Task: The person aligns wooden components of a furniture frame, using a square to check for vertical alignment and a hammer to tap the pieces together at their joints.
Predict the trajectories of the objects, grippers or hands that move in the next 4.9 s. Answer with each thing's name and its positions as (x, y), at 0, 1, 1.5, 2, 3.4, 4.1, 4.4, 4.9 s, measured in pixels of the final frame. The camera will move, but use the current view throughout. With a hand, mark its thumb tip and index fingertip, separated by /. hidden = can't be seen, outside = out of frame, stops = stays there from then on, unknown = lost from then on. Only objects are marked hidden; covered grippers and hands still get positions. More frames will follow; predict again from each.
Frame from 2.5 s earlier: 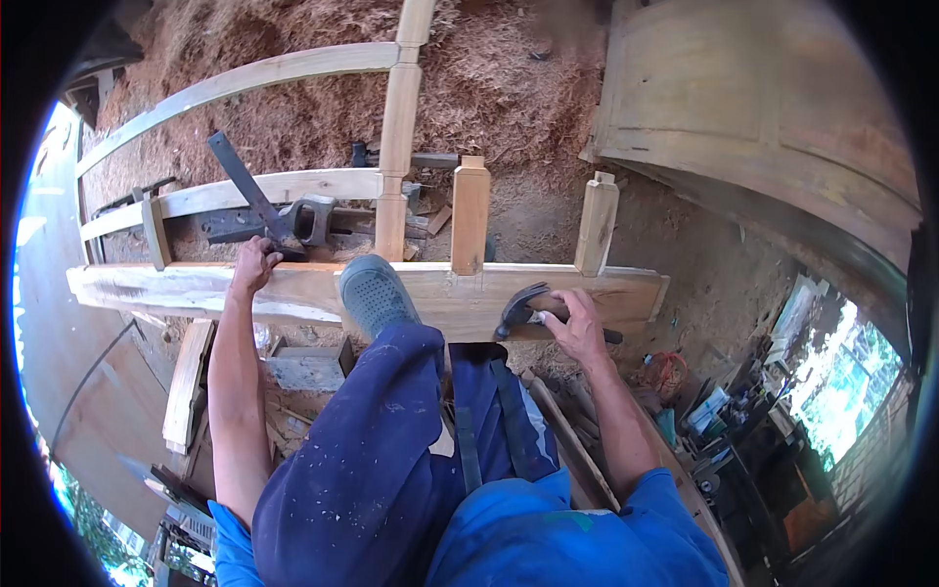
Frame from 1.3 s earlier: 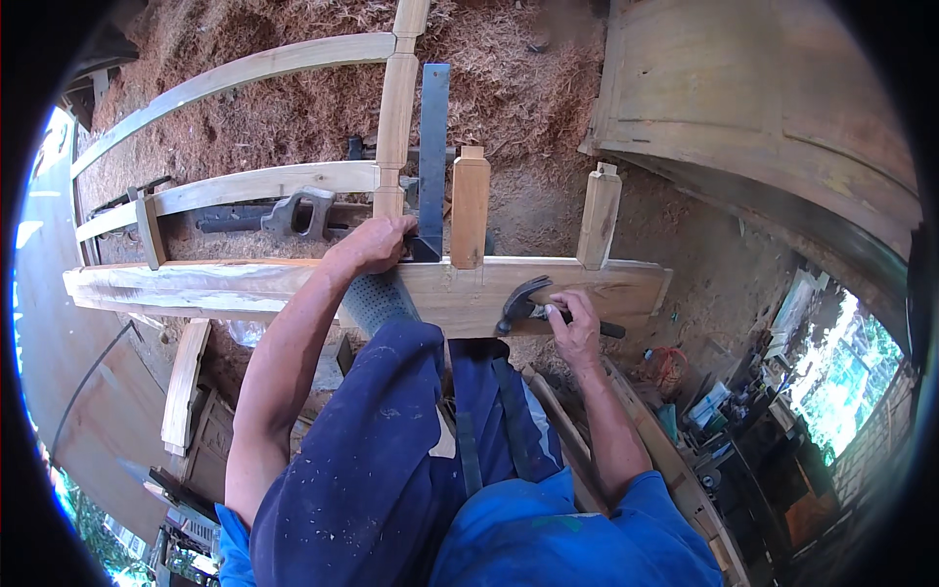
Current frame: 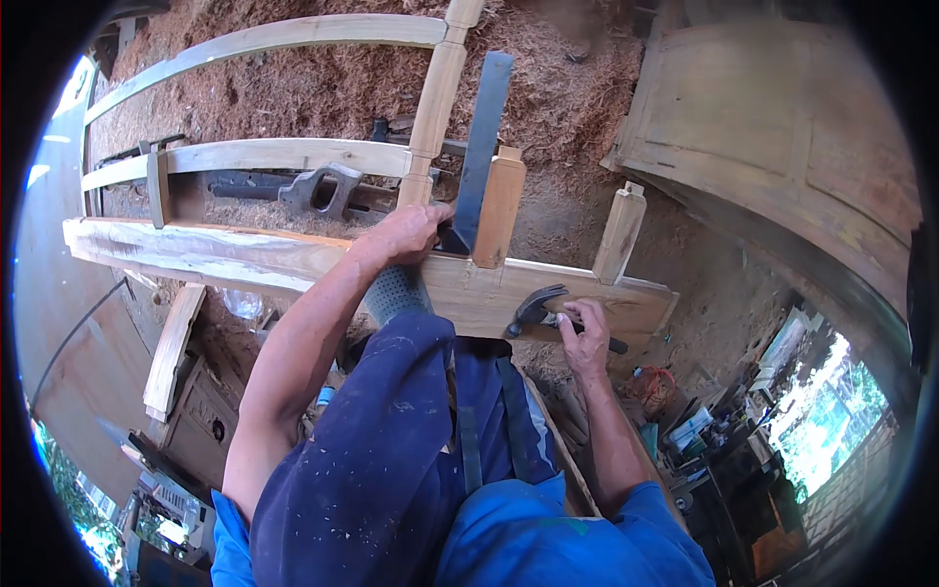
metal try square: (480, 154) (213, 217) (214, 191) (249, 174) (473, 160) (464, 158) (473, 164) (475, 166)
hand saw with wooden handle: (293, 189) (293, 189) (294, 185) (315, 186) (593, 311) (581, 321) (586, 314) (570, 310)
left hand: (432, 236)/(446, 218) (241, 240)/(240, 233) (250, 222)/(234, 222) (182, 98)/(173, 89) (430, 251)/(429, 223) (443, 255)/(427, 236) (446, 264)/(430, 238) (440, 272)/(434, 241)
right hand: (565, 318)/(570, 307) (473, 212)/(473, 191) (341, 211)/(336, 204) (372, 209)/(374, 197) (604, 355)/(594, 337) (587, 377)/(588, 361) (601, 371)/(608, 352) (591, 362)/(573, 384)

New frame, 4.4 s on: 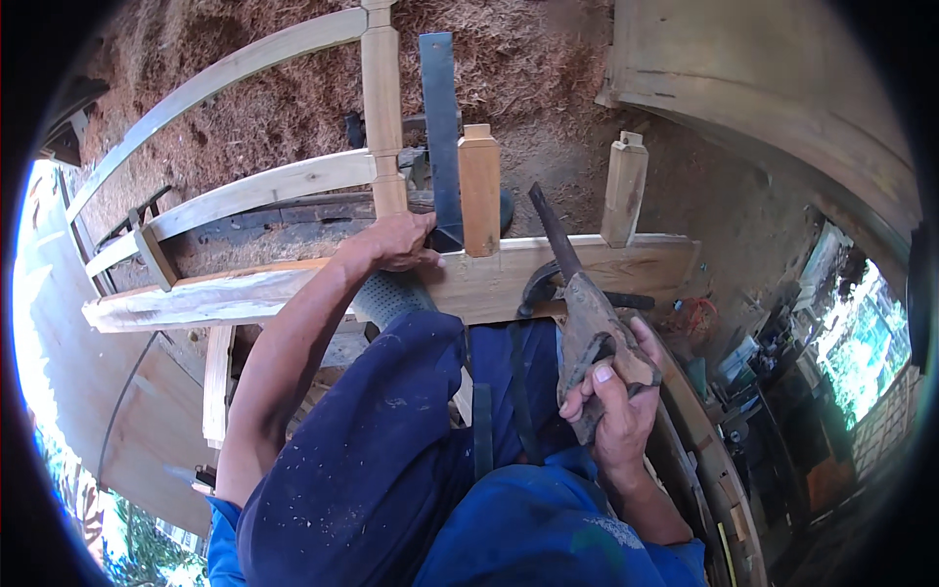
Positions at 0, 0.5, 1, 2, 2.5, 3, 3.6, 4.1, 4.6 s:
metal try square: (442, 144) (445, 144) (422, 141) (432, 143) (439, 146) (443, 154) (449, 152) stops
hand saw with wooden handle: (584, 301) (565, 305) (527, 328) (534, 313) (521, 285) (530, 298) (533, 302) (519, 282) (525, 288)
left hand: (440, 256)/(419, 233) (435, 266)/(424, 234) (422, 266)/(406, 239) (427, 265)/(418, 237) stops
right hand: (605, 366)/(616, 336) (590, 362)/(574, 386) (563, 377)/(543, 356) (549, 354)/(541, 376) (526, 309)/(521, 323) (541, 328)/(535, 337) (535, 328)/(534, 336) (523, 304)/(521, 303) (535, 317)/(530, 336)

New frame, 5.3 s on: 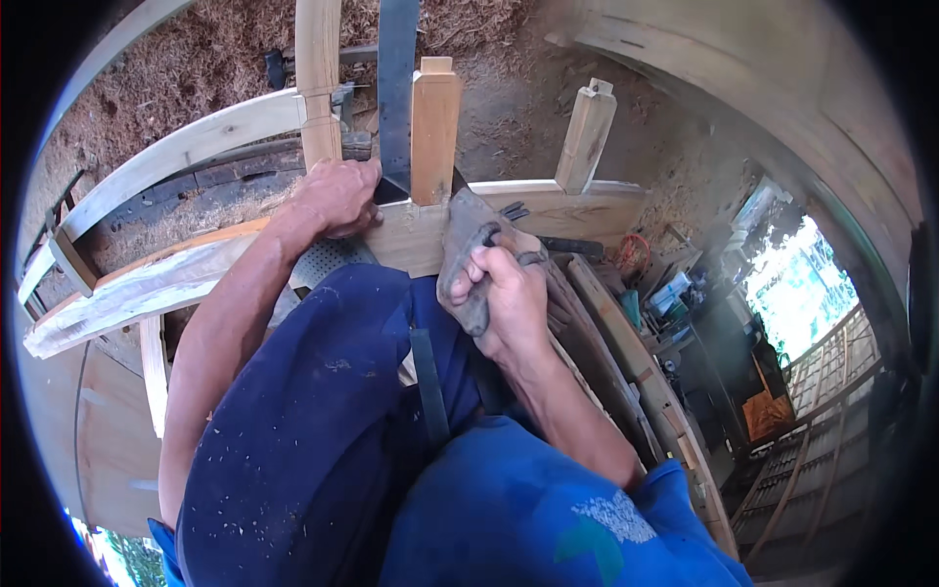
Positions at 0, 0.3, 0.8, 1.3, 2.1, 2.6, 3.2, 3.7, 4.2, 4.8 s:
metal try square: (395, 91) (400, 91) (396, 99) (402, 94) (401, 106) (408, 93) (404, 96) (407, 75) (440, 44) (427, 65)
claw hammer: (552, 244) (552, 244) (552, 244) (552, 244) (552, 244) (552, 244) (552, 244) (552, 244) (552, 244) (519, 252)
hand saw with wooden handle: (469, 223) (469, 226) (492, 273) (466, 226) (490, 276) (467, 234) (483, 263) (516, 312) (160, 187) (192, 207)
left hand: (372, 209)/(363, 177) (374, 213)/(367, 177) (375, 212)/(363, 178) (377, 208)/(364, 181) (374, 210)/(367, 175) (375, 207)/(369, 172) (377, 212)/(371, 173) (378, 210)/(369, 174) (394, 196)/(395, 177) (388, 200)/(393, 179)
right hand: (490, 279)/(485, 277) (486, 271)/(484, 258) (505, 309)/(503, 289) (487, 267)/(488, 253) (501, 314)/(496, 293) (483, 267)/(486, 252) (507, 299)/(508, 283) (556, 370)/(551, 356) (254, 205)/(190, 199) (517, 260)/(534, 247)

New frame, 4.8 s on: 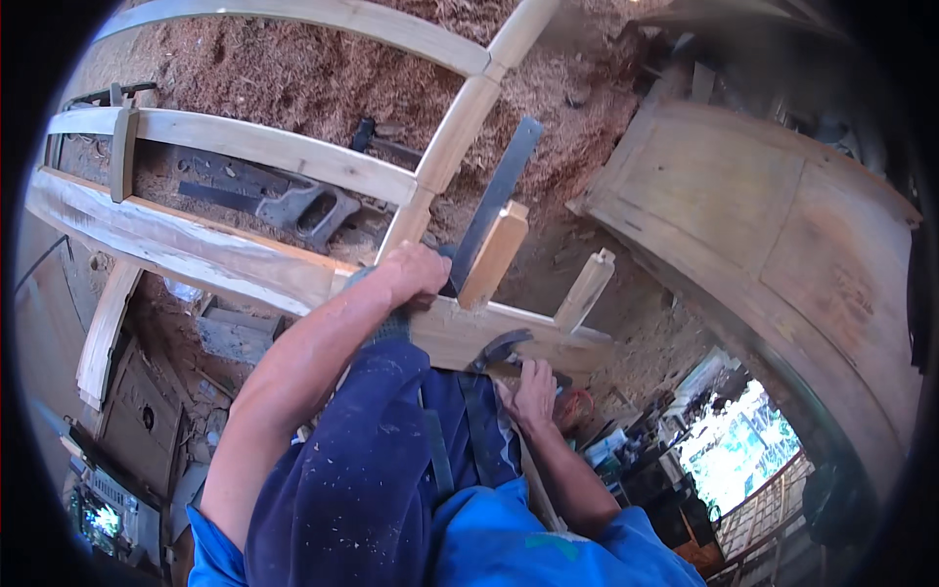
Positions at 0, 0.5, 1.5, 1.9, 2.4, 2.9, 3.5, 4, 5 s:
metal try square: (491, 203) (482, 203) (489, 208) (485, 208) (499, 145) (637, 276) (537, 229) (528, 230) (566, 212)
claw hammer: (512, 365) (566, 308) (585, 179) (573, 206) (514, 368) (522, 374) stops
left hand: (425, 294)/(431, 279) (414, 297)/(424, 275) (412, 294)/(424, 275) (420, 302)/(420, 275) (455, 256)/(476, 225) (575, 338)/(626, 311) (541, 325)/(561, 295) (517, 329)/(541, 298) (519, 307)/(539, 298)
right hand: (507, 372)/(524, 364) (568, 318)/(572, 304) (572, 198)/(579, 203) (578, 214)/(584, 217) (506, 378)/(519, 368) (590, 328)/(576, 291) (530, 311)/(526, 302) (530, 321)/(525, 314) (331, 226)/(322, 223)

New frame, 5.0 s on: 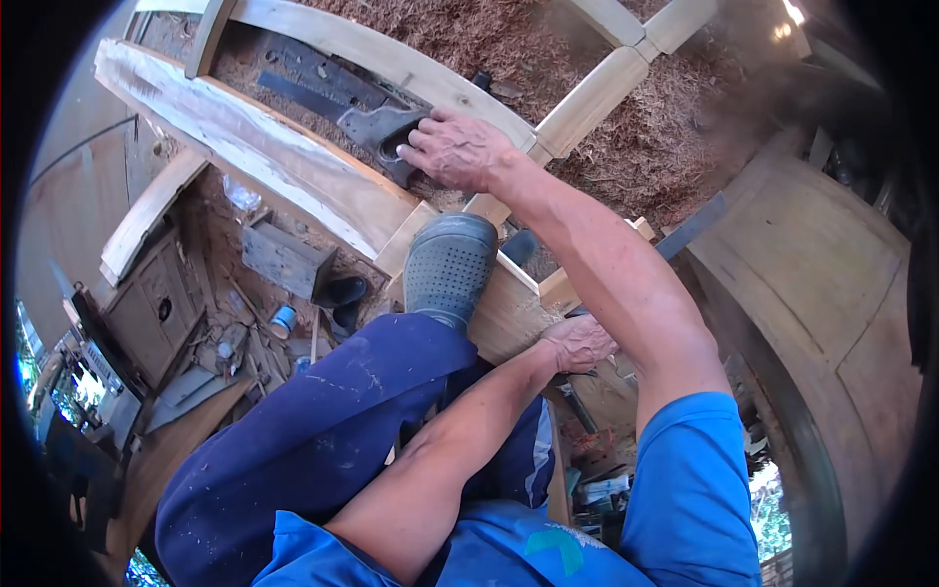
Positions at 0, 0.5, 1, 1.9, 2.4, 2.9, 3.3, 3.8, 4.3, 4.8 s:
metal try square: (679, 238) (678, 245) (651, 251) (661, 262) (655, 258) (665, 263) (661, 263) stops
hand saw with wooden handle: (359, 123) (382, 110) (695, 395) (565, 384) (563, 329) (581, 344) (570, 323) (588, 338) (570, 310) (590, 345)
left hand: (600, 323)/(623, 320) (610, 347)/(628, 330) (614, 351)/(608, 334) (612, 346)/(612, 337) (610, 349)/(611, 336) stops
right hand: (429, 163)/(420, 156) (486, 193)/(488, 171) (666, 476)/(721, 416) (573, 469)/(605, 410) (546, 407)/(584, 354) (545, 435)/(593, 370) (537, 427)/(588, 355) (547, 431)/(597, 362) (537, 403)/(574, 338) (543, 424)/(585, 357)

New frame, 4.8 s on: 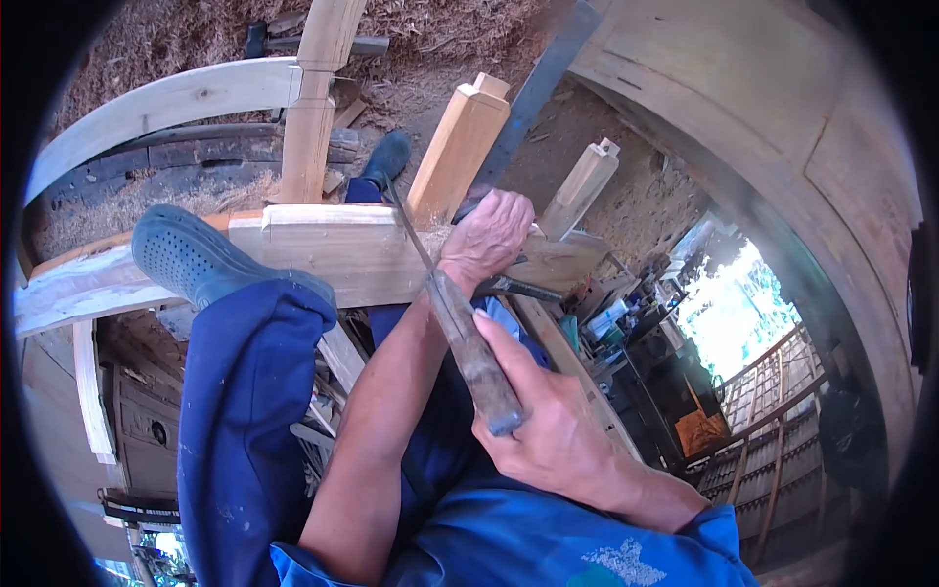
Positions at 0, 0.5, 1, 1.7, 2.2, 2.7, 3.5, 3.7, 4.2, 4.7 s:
metal try square: (525, 112) (527, 110) (526, 106) (524, 108) (517, 105) (516, 105) (507, 104) (510, 107) (517, 105) (522, 99)
hand saw with wooden handle: (450, 305) (421, 272) (446, 304) (439, 295) (407, 262) (406, 273) (446, 329) (419, 293) (421, 277) (423, 256)
right hand: (465, 389)/(470, 293) (443, 362)/(452, 265) (466, 393)/(469, 296) (459, 380)/(470, 290) (430, 341)/(443, 253) (433, 365)/(446, 270) (479, 459)/(489, 353) (451, 395)/(460, 297) (439, 364)/(454, 277) (460, 505)/(437, 474)

